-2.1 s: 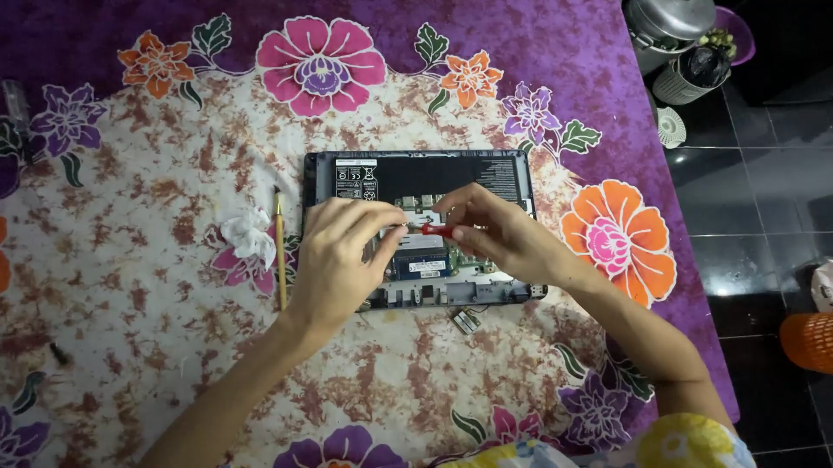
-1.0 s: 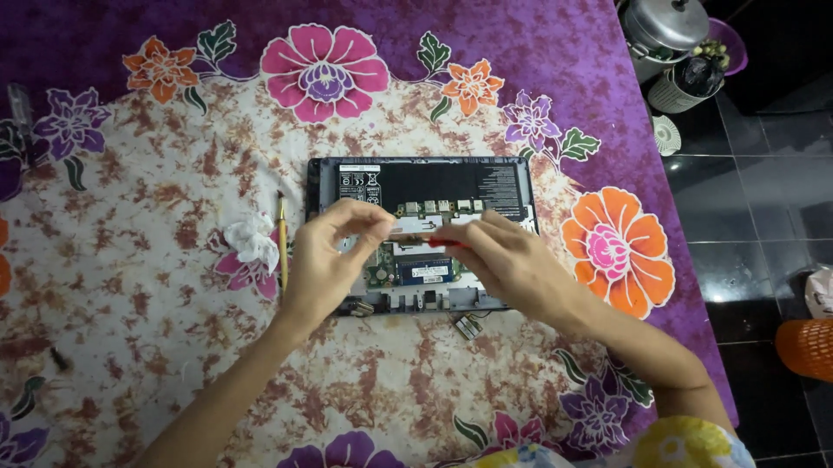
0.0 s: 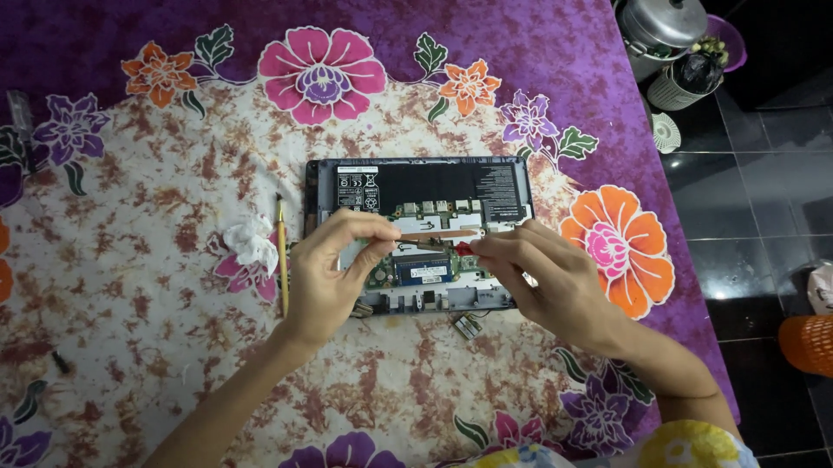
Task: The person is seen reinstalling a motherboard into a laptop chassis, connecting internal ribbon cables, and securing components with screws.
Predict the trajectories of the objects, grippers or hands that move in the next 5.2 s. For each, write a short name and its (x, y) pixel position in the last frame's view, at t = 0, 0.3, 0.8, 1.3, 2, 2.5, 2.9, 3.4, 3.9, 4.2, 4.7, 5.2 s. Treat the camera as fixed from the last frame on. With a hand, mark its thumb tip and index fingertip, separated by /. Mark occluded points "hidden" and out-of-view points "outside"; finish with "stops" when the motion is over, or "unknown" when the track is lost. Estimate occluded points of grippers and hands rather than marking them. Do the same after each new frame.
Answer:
red-handled screwdriver: (463, 248) (465, 250) (466, 251) (491, 213) (454, 227) (449, 230) (439, 216) (449, 205) (457, 207) (452, 211) (450, 214) (454, 223)
left hand: (390, 237)/(398, 235) (393, 240)/(400, 236) (398, 242)/(405, 233) (471, 301)/(447, 252) (479, 307)/(449, 257) (477, 306)/(452, 260) (438, 234)/(421, 211) (451, 215)/(430, 184) (453, 223)/(451, 177) (457, 223)/(456, 163) (447, 230)/(451, 159) (456, 233)/(455, 163)
right hand: (486, 250)/(475, 251) (490, 253)/(477, 253) (489, 257)/(481, 257) (492, 207)/(485, 195) (456, 218)/(454, 220) (450, 222)/(456, 228) (441, 215)/(455, 220) (448, 205)/(449, 189) (453, 210)/(453, 206) (460, 216)/(454, 215) (447, 218)/(455, 212) (456, 222)/(459, 222)

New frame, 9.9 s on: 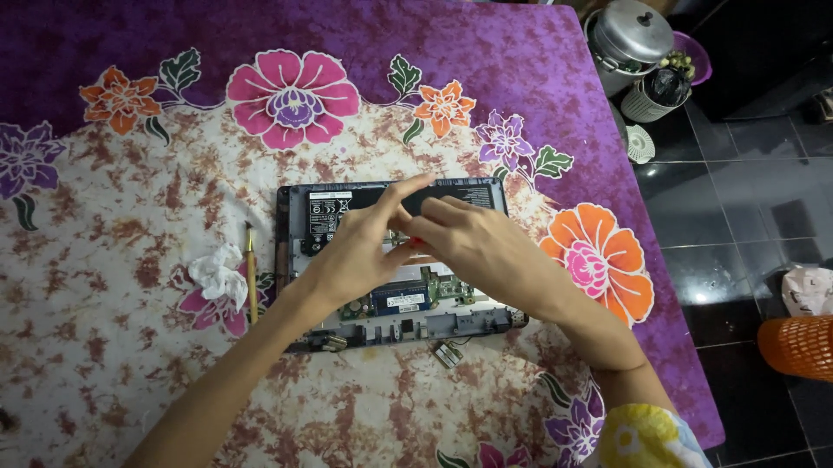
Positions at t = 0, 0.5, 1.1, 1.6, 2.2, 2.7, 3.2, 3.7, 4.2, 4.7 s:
red-handled screwdriver: (415, 242) (417, 239) (418, 238) (417, 232) (420, 230) (426, 219) (445, 218) (447, 223) (447, 212) (445, 211)
left hand: (419, 247)/(431, 175) (428, 249)/(437, 177) (418, 247)/(436, 181) (418, 243)/(429, 181) (418, 243)/(424, 177) (414, 230)/(406, 161) (379, 240)/(393, 226) (404, 254)/(407, 243) (404, 231)/(408, 235) (403, 226)/(400, 236)
right hand: (414, 242)/(416, 240) (418, 237)/(417, 232) (419, 237)/(421, 234) (413, 234)/(418, 227) (416, 237)/(425, 231) (429, 225)/(428, 220) (474, 217)/(459, 194) (471, 223)/(463, 202) (462, 209)/(459, 190) (461, 206)/(456, 193)

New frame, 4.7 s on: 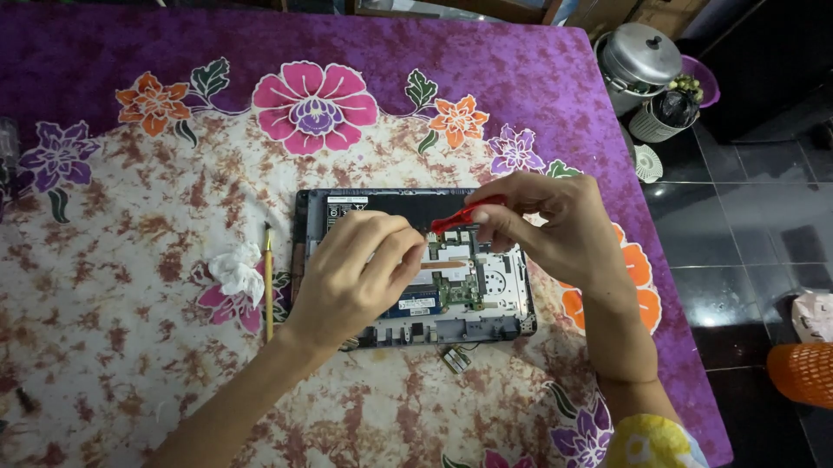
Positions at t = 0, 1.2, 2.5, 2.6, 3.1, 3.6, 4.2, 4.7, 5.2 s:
red-handled screwdriver: (459, 218) (460, 219) (488, 220) (486, 218) (485, 217) (470, 227) (470, 223) (403, 266) (397, 270)
left hand: (419, 233)/(416, 241) (424, 234)/(423, 232) (384, 223)/(394, 208) (386, 224)/(396, 208) (388, 225)/(398, 208) (385, 223)/(396, 212) (388, 236)/(403, 217) (362, 272)/(384, 270) (370, 273)/(381, 277)
right hand: (475, 214)/(471, 202) (476, 215)/(472, 205) (514, 236)/(533, 204) (507, 231)/(527, 200) (506, 233)/(525, 205) (500, 249)/(506, 234) (496, 237)/(494, 214) (411, 260)/(412, 265) (408, 263)/(408, 268)

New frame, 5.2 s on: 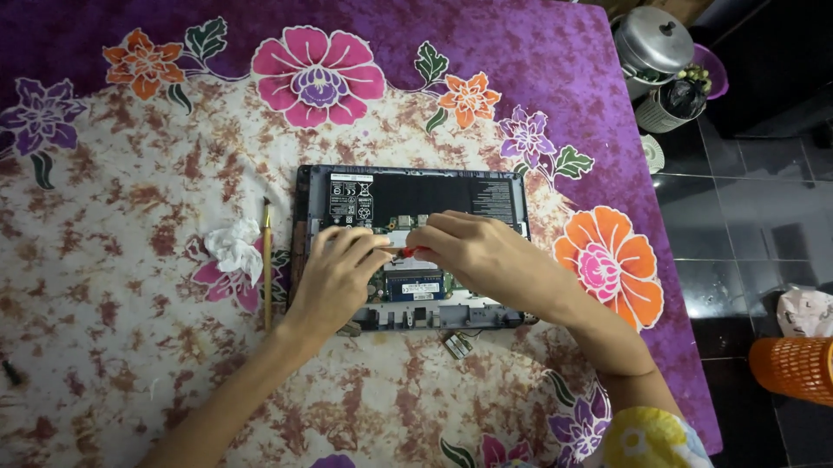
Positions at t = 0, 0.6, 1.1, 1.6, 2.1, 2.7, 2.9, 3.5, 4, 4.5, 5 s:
red-handled screwdriver: (407, 252) (406, 252) (394, 240) (392, 234) (402, 247) (404, 242) (410, 243) (407, 248) stops
left hand: (374, 253)/(384, 258) (371, 254)/(387, 261) (378, 254)/(388, 251) (403, 249)/(401, 233) (406, 255)/(390, 192) (408, 254)/(397, 188) (415, 258)/(394, 176) (410, 256)/(415, 181) (410, 261)/(418, 188) (408, 252)/(413, 177) (402, 253)/(412, 185)
right hand: (419, 246)/(419, 250) (415, 250)/(416, 251) (397, 235)/(406, 232) (392, 237)/(418, 243) (399, 246)/(403, 249) (398, 249)/(401, 236) (405, 249)/(405, 242) (406, 247)/(402, 244) (401, 250)/(402, 243) (406, 246)/(401, 240) (398, 250)/(393, 238)

